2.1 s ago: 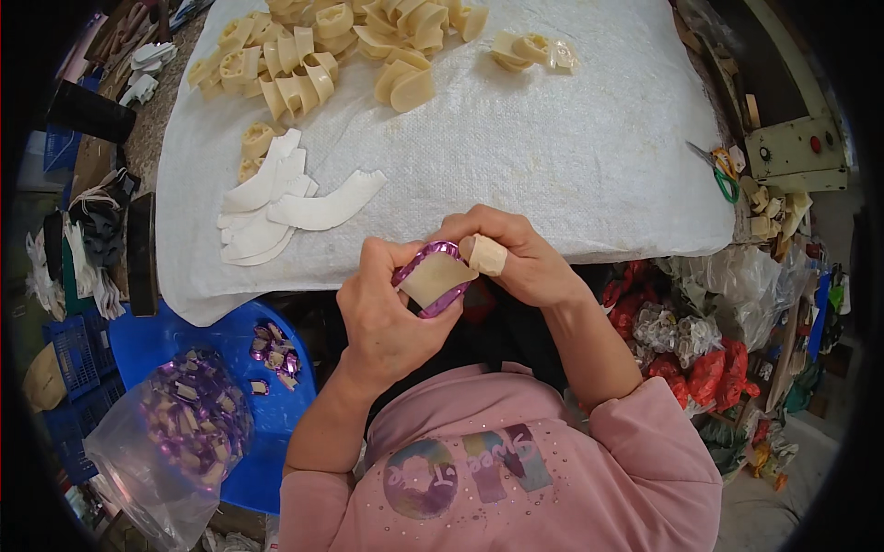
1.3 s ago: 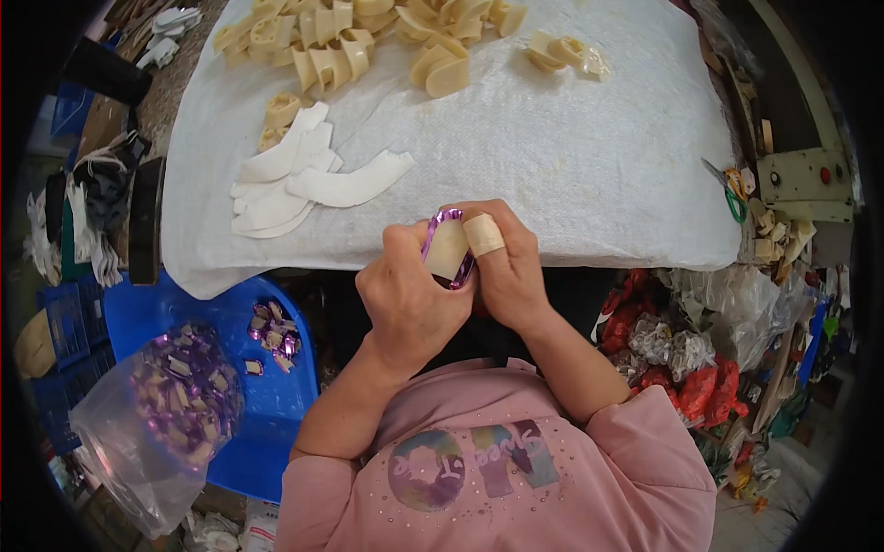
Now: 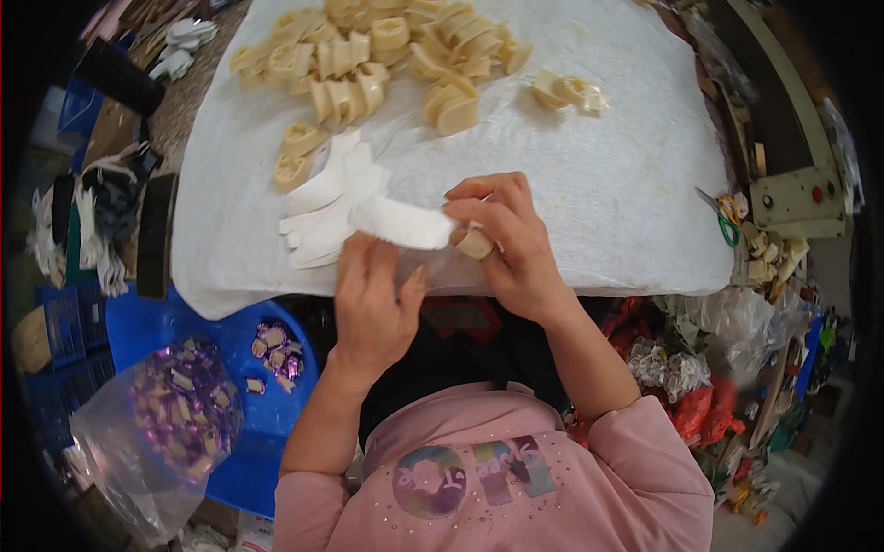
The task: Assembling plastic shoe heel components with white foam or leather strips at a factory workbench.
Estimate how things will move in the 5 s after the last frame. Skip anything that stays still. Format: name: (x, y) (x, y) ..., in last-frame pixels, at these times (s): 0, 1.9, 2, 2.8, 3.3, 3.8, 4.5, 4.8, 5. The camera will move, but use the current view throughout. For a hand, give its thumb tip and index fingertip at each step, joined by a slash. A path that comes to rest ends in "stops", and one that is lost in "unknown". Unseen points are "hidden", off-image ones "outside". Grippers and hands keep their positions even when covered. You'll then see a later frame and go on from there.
curved white strip with purple foil face: (405, 225) (404, 243) (414, 252) (417, 278) (417, 276) (437, 281) (435, 295) (435, 301) (439, 242)
beige plastic heel: (593, 99) (500, 272) (471, 287) (461, 291) (449, 273) (460, 271) (459, 297) (453, 285) (419, 272)
left hand: (412, 269)/(392, 235) (388, 243)/(415, 222) (400, 256)/(427, 231) (421, 290)/(449, 254) (411, 284)/(424, 267) (432, 289)/(433, 264) (469, 296)/(450, 300) (441, 297)/(440, 298) (413, 291)/(410, 292)
right hand: (473, 235)/(453, 213) (498, 278)/(493, 246) (478, 289)/(487, 261) (470, 284)/(478, 269) (474, 291)/(465, 278) (473, 284)/(468, 275) (475, 322)/(466, 312) (469, 313)/(460, 295) (473, 314)/(477, 286)

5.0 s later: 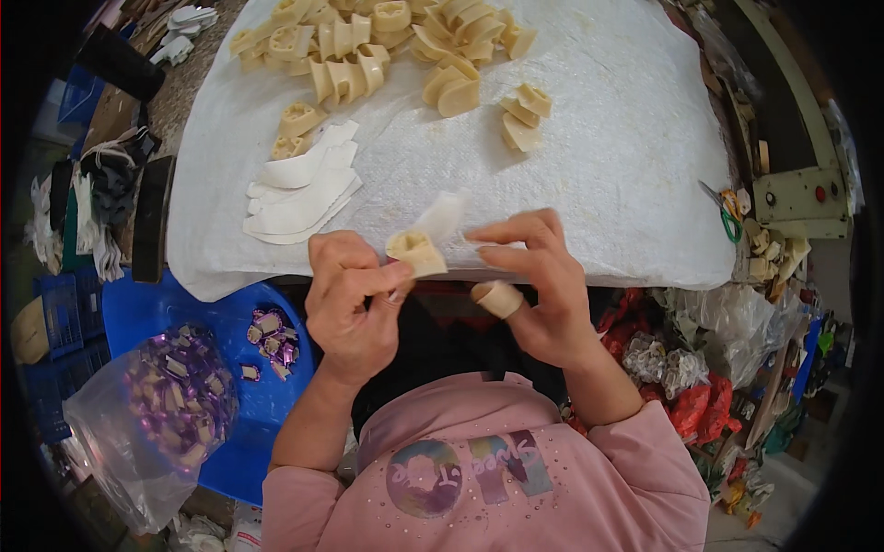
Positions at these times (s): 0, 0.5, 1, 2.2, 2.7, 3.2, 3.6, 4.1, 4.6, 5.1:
curved white strip with purple foil face: (437, 224) (472, 267) (448, 257) (446, 277) (459, 278) (473, 270) (441, 277) (466, 272) (462, 267) (451, 245)
beige plastic heel: (416, 253) (461, 286) (456, 268) (468, 269) (488, 292) (496, 262) (460, 284) (478, 297) (468, 283) (462, 268)
left hand: (409, 273)/(406, 273) (448, 299)/(445, 298) (441, 285)/(441, 290) (460, 278)/(449, 265) (470, 282)/(453, 274) (444, 304)/(448, 237) (439, 284)/(456, 228) (439, 291)/(449, 225) (438, 273)/(435, 212) (407, 248)/(427, 194)
right hand: (470, 298)/(475, 268) (503, 269)/(476, 256) (473, 275)/(455, 262) (477, 270)/(469, 253) (483, 273)/(484, 267) (482, 289)/(494, 218) (459, 303)/(461, 256) (479, 260)/(449, 254) (459, 292)/(430, 258) (472, 266)/(439, 224)

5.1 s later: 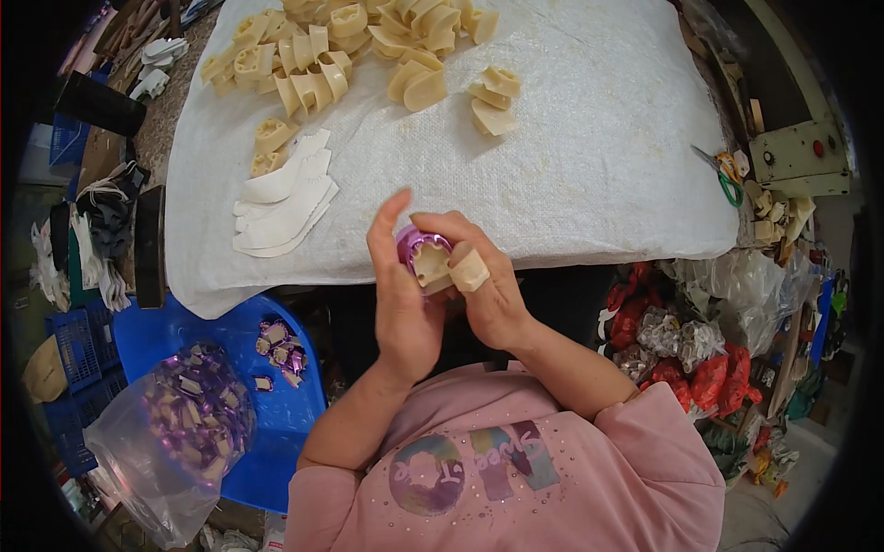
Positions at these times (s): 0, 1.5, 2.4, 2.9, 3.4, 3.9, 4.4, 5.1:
curved white strip with purple foil face: (417, 241) (457, 252) (446, 238) (315, 294) (281, 315) (256, 332) stops
beige plastic heel: (431, 264) (453, 282) (438, 256) (317, 303) (293, 321) (274, 335) stops
stack of curved white strips: (285, 221) (285, 221) (285, 221) (285, 221) (285, 221) (299, 244) (297, 238) (350, 217)
curved white strip with purple foil face: hidden hidden hidden hidden hidden hidden (316, 208) (418, 94)
left hand: (379, 250)/(399, 193) (468, 285)/(440, 248) (442, 263)/(412, 216) (329, 303)/(286, 281) (280, 302)/(255, 283) (282, 262)/(240, 240) (259, 234)/(252, 210) (337, 256)/(328, 254)
right hand: (447, 260)/(412, 221) (472, 247)/(449, 255) (459, 232)/(427, 222) (388, 230)/(367, 206) (327, 180)/(298, 167) (337, 194)/(311, 188) (357, 206)/(321, 196) (428, 92)/(434, 86)

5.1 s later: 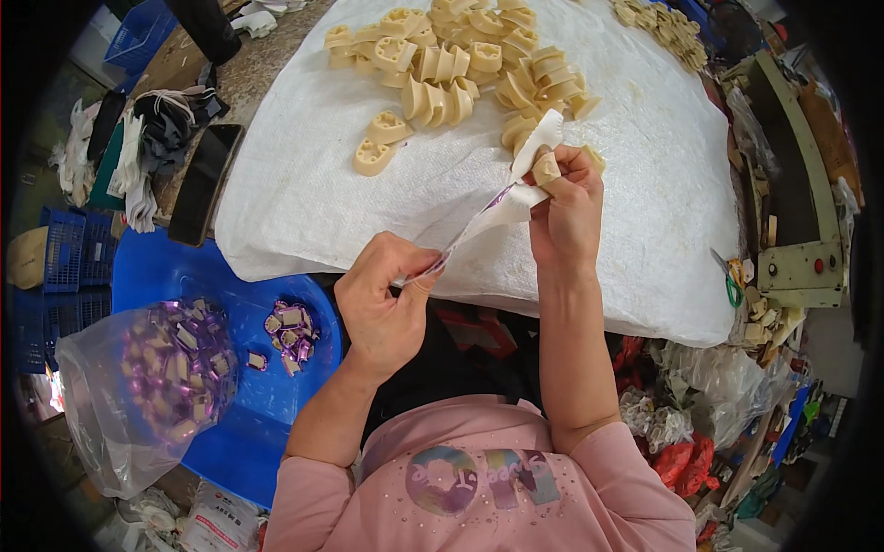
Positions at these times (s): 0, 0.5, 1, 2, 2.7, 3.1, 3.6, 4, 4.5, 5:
stack of curved white strips: (463, 232) (384, 219) stops
curved white strip with purple foil face: (533, 149) (545, 192) (461, 237) (443, 246) (466, 257) (486, 270) (481, 277) (488, 273) (503, 283) (508, 297)
beige plastic heel: hidden hidden hidden hidden (539, 296) (513, 307) (505, 299) (504, 288) (500, 280) (505, 302)
beige plastic heel: (596, 160) (596, 160) (617, 153) (583, 193) stops
left hand: (433, 261)/(425, 257) (331, 219)/(303, 171) (475, 246)/(487, 236) (442, 251)/(452, 217) (450, 257)/(474, 238) (486, 282)/(513, 261) (486, 289)/(513, 265) (477, 275)/(486, 260) (501, 291)/(508, 269) (508, 300)/(504, 294)
right hand: (543, 150)/(548, 148) (561, 175)/(563, 173) (606, 167)/(608, 144) (515, 225)/(529, 211) (544, 302)/(570, 271) (529, 304)/(554, 292) (523, 298)/(539, 282) (533, 303)/(543, 291) (527, 302)/(531, 300) (527, 316)/(529, 304)

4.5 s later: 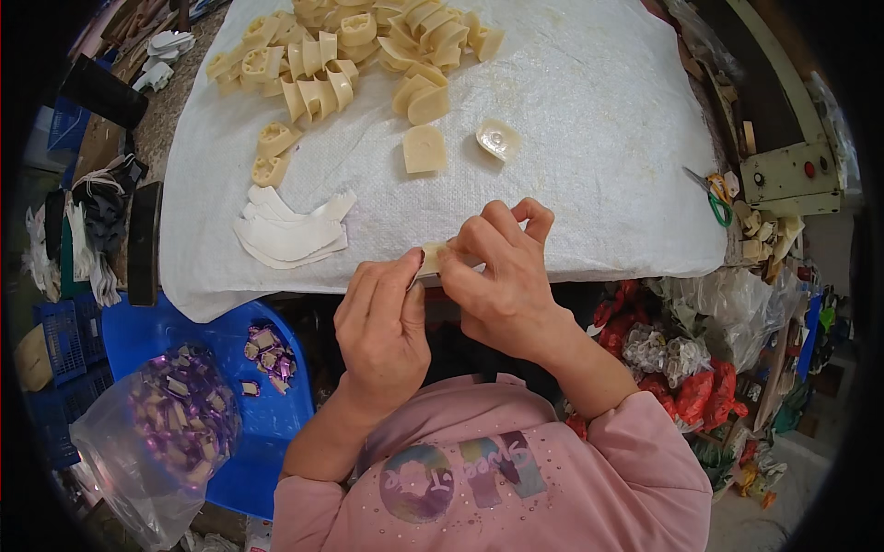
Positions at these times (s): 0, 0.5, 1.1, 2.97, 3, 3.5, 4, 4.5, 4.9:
curved white strip with purple foil face: (418, 266) (428, 280) (409, 301) (453, 282) (449, 274) (420, 274) (456, 279) (414, 280) (427, 279)
beige plastic heel: (432, 258) (442, 280) (420, 273) (450, 292) (445, 287) (443, 273) (437, 273) (438, 289) (443, 303)
left hand: (416, 277)/(419, 250) (429, 283)/(424, 277) (411, 288)/(412, 283) (432, 299)/(423, 297) (430, 297)/(422, 289) (434, 280)/(426, 265) (437, 293)/(428, 286) (420, 288)/(432, 231) (410, 288)/(424, 228)
right hand: (457, 278)/(455, 278) (460, 295)/(450, 283) (447, 294)/(433, 278) (442, 274)/(430, 232) (446, 267)/(433, 226) (452, 275)/(451, 252) (466, 294)/(461, 239) (443, 312)/(443, 240) (441, 271)/(420, 265)

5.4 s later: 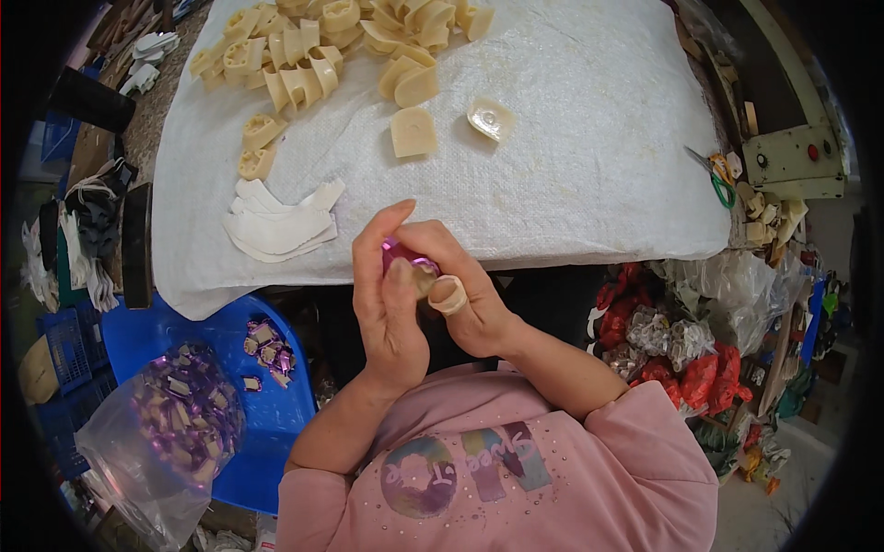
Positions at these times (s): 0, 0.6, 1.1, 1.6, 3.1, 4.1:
curved white strip with purple foil face: (402, 254) (390, 246) (435, 253) (429, 306) (265, 324) (238, 341)
beige plastic heel: (418, 275) (401, 267) (434, 262) (431, 282) (252, 336) (232, 347)
left hand: (393, 265)/(394, 209) (342, 266)/(386, 195) (458, 301)/(407, 213) (434, 296)/(428, 249) (275, 326)/(246, 320) (324, 253)/(320, 225)
right hand: (423, 290)/(391, 250) (446, 250)/(397, 227) (440, 264)/(442, 234) (444, 263)/(445, 260) (369, 230)/(333, 212) (341, 197)/(323, 195)

